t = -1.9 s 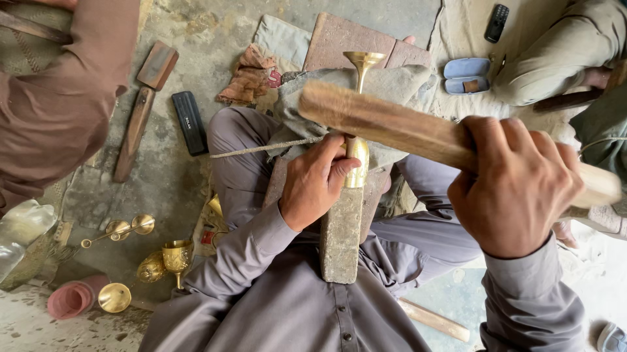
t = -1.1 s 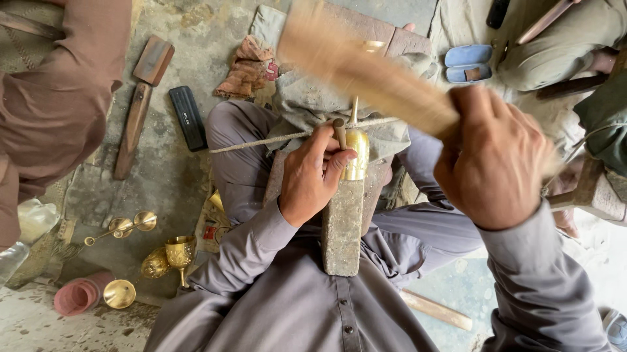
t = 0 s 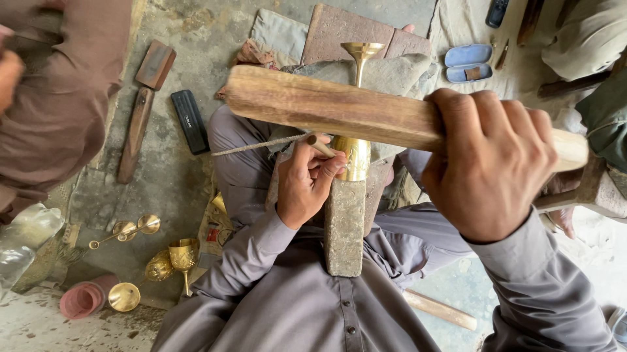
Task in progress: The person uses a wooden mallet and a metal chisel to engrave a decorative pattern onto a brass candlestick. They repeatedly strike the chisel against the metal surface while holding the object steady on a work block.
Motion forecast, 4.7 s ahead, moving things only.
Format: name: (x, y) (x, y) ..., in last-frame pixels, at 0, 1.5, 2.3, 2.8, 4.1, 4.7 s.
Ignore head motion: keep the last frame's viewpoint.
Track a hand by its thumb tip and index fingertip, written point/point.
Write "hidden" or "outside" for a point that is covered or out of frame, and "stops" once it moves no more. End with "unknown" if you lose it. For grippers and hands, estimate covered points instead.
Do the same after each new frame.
long wooden mallet stick: (402, 121) (433, 132) (444, 133) (443, 136) (439, 137) (438, 80)
small metal chisel: (324, 149) (329, 155) (327, 152) (328, 153) (330, 157) (347, 125)
left hand: (341, 158)/(329, 143) (341, 160)/(331, 154) (340, 161)/(329, 155) (343, 162)/(331, 157) (342, 163)/(331, 159) (358, 145)/(349, 122)
right hand: (458, 124)/(447, 101) (403, 119)/(432, 115) (426, 118)/(448, 122) (431, 128)/(456, 131) (412, 126)/(444, 127) (458, 121)/(483, 105)

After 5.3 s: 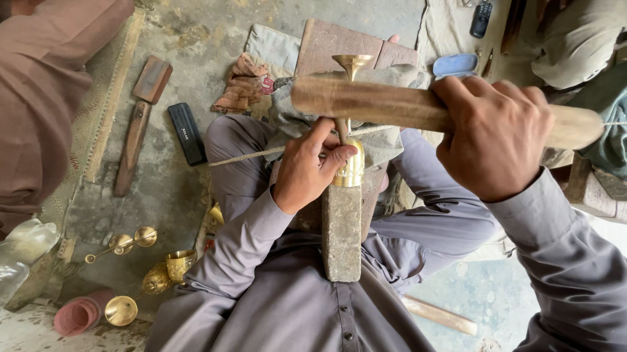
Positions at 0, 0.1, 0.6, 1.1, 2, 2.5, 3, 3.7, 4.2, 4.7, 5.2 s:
long wooden mallet stick: (441, 111) (411, 93) (443, 116) (408, 112) (461, 147) (433, 151) (477, 153) (469, 159) (485, 167) (490, 138) (487, 175)
small metal chisel: (342, 132) (342, 130) (342, 138) (336, 140) (343, 151) (337, 138) (331, 126) (374, 138) (372, 138) (368, 138) (372, 149)
left hand: (357, 148)/(344, 126) (353, 148)/(343, 126) (354, 151)/(341, 138) (351, 152)/(339, 145) (356, 158)/(344, 153) (355, 160)/(346, 148) (347, 141)/(336, 127) (377, 156)/(376, 138) (377, 156)/(371, 140) (372, 156)/(370, 141) (371, 163)/(384, 132)
right hand: (455, 104)/(445, 93) (450, 115)/(440, 93) (457, 116)/(450, 103) (452, 123)/(442, 103) (453, 130)/(470, 136) (470, 155)/(477, 153) (463, 189)/(486, 189) (481, 171)/(487, 153) (492, 178)/(496, 158) (481, 172)/(499, 160) (491, 185)/(496, 168)

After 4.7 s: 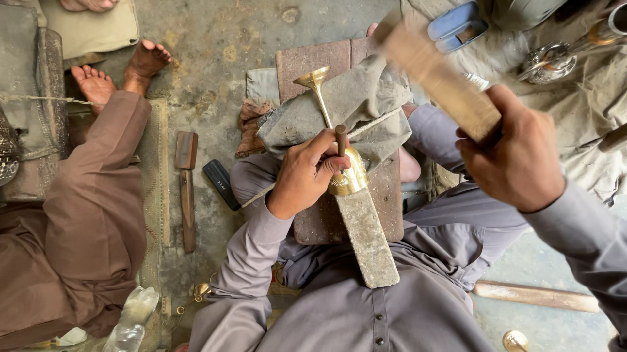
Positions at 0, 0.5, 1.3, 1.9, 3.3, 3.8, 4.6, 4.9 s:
long wooden mallet stick: (456, 96) (474, 133) (462, 138) (458, 135) (537, 193) (579, 283) (600, 291) (587, 176)
small metal chisel: (341, 143) (348, 152) (350, 158) (355, 162) (402, 136) (402, 112) (401, 124) (401, 123)
left hand: (350, 158)/(344, 144) (352, 164)/(352, 132) (348, 168)/(352, 144) (349, 173)/(357, 151) (399, 148)/(397, 122) (403, 129)/(396, 109) (401, 140)/(396, 119) (399, 140)/(393, 124)
right hand: (462, 133)/(476, 114) (486, 141)/(479, 123) (485, 152)/(485, 134) (467, 157)/(479, 142) (496, 228)/(519, 234) (531, 277)/(552, 281) (555, 280)/(572, 290) (537, 188)/(565, 187)

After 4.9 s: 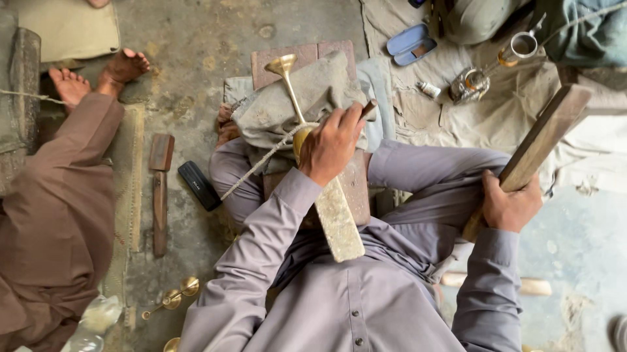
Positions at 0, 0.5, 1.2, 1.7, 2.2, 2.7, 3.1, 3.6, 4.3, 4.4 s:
long wooden mallet stick: (527, 161) (502, 131) (331, 59) (364, 56) (426, 106) (429, 142) (457, 123) (387, 96) (378, 80) (336, 71)
small metal chisel: (365, 110) (265, 131) (298, 134) (316, 115) (357, 123) (350, 119) (361, 133) (339, 117) (308, 129) (282, 124)
left hand: (364, 127)/(358, 111) (284, 131)/(259, 122) (315, 133)/(302, 135) (329, 129)/(313, 115) (341, 133)/(359, 112) (348, 136)/(357, 105) (344, 142)/(364, 121) (335, 133)/(336, 113) (318, 131)/(308, 131) (303, 127)/(293, 129)
right hand: (488, 174)/(511, 172) (467, 148)/(483, 146) (379, 68)/(366, 33) (403, 78)/(395, 58) (416, 145)/(424, 125) (406, 171)/(420, 156) (418, 163)/(436, 144) (412, 112)/(413, 99) (393, 86)/(379, 66) (387, 83)/(379, 56)

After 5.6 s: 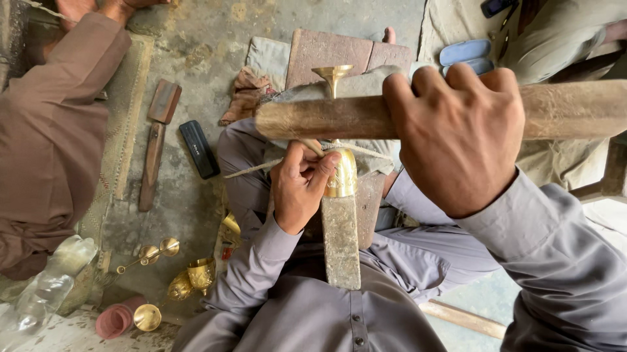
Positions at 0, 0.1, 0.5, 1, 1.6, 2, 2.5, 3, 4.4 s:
long wooden mallet stick: (441, 114) (372, 104) (382, 107) (454, 128) (405, 124) (393, 113) (360, 107) (447, 141) (403, 106)
small metal chisel: (315, 149) (314, 143) (317, 146) (332, 153) (305, 136) (306, 152) (308, 152) (341, 157) (314, 152)
left hand: (334, 155)/(321, 153) (335, 155)/(322, 156) (337, 157)/(325, 155) (344, 162)/(332, 157) (326, 150)/(314, 134) (324, 162)/(312, 149) (329, 164)/(317, 154) (346, 172)/(337, 160) (332, 163)/(321, 162)
right hand: (409, 103)/(420, 99) (402, 120)/(399, 89) (413, 118)/(405, 90) (439, 116)/(448, 111) (450, 144)/(462, 118) (409, 110)/(392, 84) (388, 106)/(376, 84) (454, 135)/(447, 124) (396, 96)/(394, 95)

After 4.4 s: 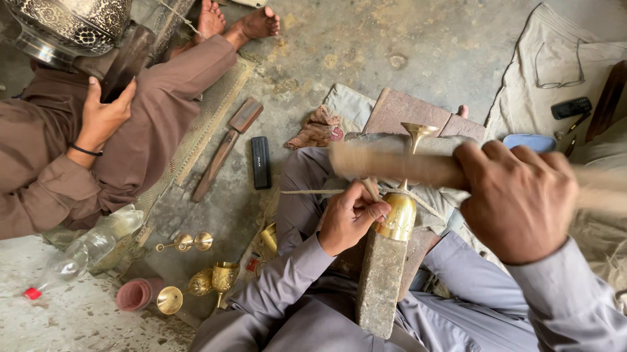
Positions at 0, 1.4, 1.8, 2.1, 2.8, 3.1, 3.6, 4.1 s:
long wooden mallet stick: (475, 174) (549, 244) (563, 234) (535, 252) (562, 236) (542, 247) (537, 233) (554, 244)
small metal chisel: (373, 192) (428, 201) (427, 202) (426, 203) (418, 204) (419, 202) (408, 198) (413, 206)
left hand: (388, 206)/(377, 202) (425, 217)/(434, 189) (419, 216)/(434, 193) (419, 218)/(427, 196) (419, 221)/(424, 197) (421, 218)/(422, 196) (413, 215)/(407, 196) (424, 222)/(412, 205)
right hand: (471, 164)/(468, 162) (521, 265)/(554, 254) (535, 264)/(555, 249) (534, 264)/(542, 256) (536, 263)/(544, 250) (545, 254)/(556, 235) (529, 232)/(531, 221) (556, 249)/(563, 227)

